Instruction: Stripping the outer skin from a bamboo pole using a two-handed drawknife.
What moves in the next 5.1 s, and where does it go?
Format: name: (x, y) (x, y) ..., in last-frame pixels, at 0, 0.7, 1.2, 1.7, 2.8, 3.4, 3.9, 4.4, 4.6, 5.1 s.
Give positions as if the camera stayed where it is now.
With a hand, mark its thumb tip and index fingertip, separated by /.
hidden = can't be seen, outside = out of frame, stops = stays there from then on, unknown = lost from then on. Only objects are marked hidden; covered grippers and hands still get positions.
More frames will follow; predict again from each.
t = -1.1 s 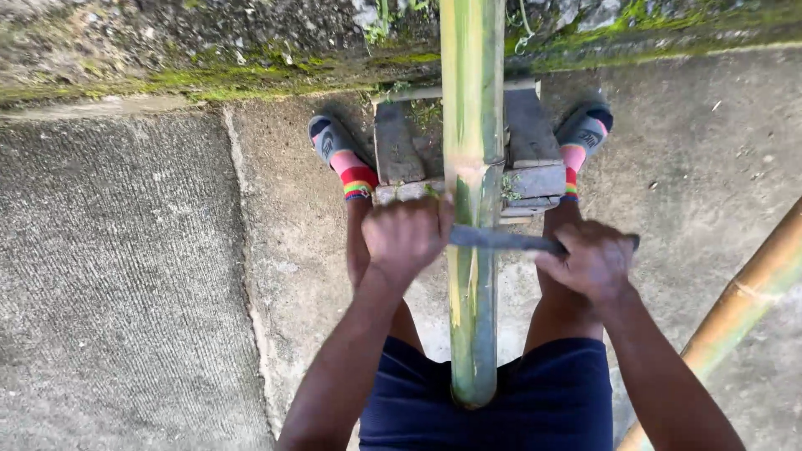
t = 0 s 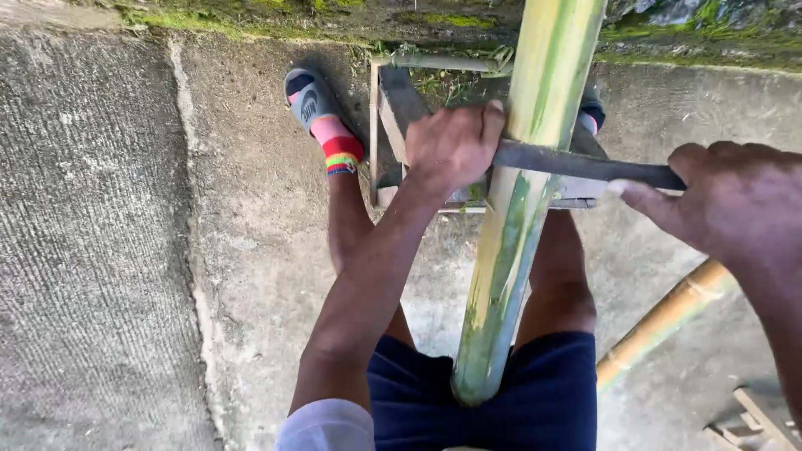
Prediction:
long dark-handled knife: (620, 172) (617, 149) (642, 52) (632, 80) (593, 11) (602, 178) (616, 57) (609, 54) (597, 207) (621, 122)
left hand: (495, 125)/(487, 119) (487, 100)/(475, 129) outside/(476, 29) (495, 50)/(471, 87) outside/(497, 10) (495, 128)/(484, 161) (513, 13)/(494, 41) unknown
right hand: (631, 206)/(693, 204) (624, 181)/(682, 170) (659, 79)/(694, 92) (637, 121)/(699, 110) (640, 38)/(655, 25) (576, 199)/(635, 181) (600, 87)/(661, 80) (603, 84)/(651, 60) (571, 212)/(625, 214) (592, 141)/(659, 136)

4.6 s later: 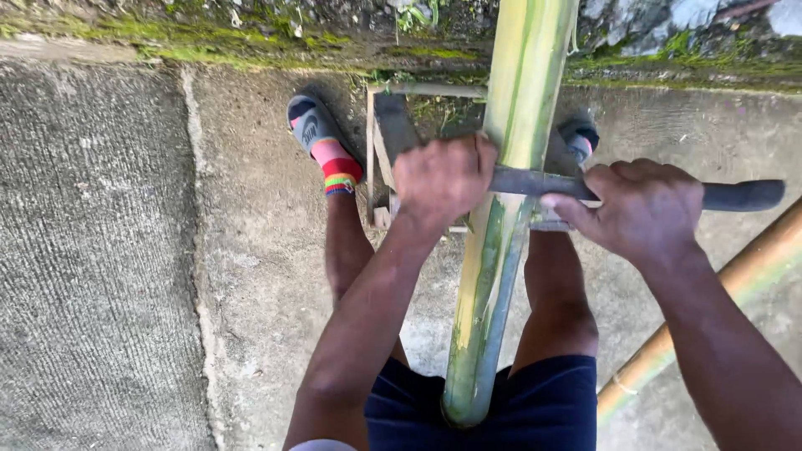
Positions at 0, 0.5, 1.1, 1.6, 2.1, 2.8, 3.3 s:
long dark-handled knife: (574, 188) (595, 102) (579, 138) (567, 165) (569, 162) (571, 157) (576, 92)
left hand: (482, 128)/(469, 138) (491, 47)/(475, 75) (481, 11)/(468, 21) (472, 117)/(463, 143) (469, 102)/(463, 133) (468, 110)/(460, 140) (467, 66)/(460, 100)
right hand: (550, 194)/(604, 195) (567, 122)/(634, 115) (571, 61)/(623, 38) (554, 189)/(618, 182) (552, 170)/(611, 159) (551, 180)/(612, 168) (563, 120)/(634, 112)

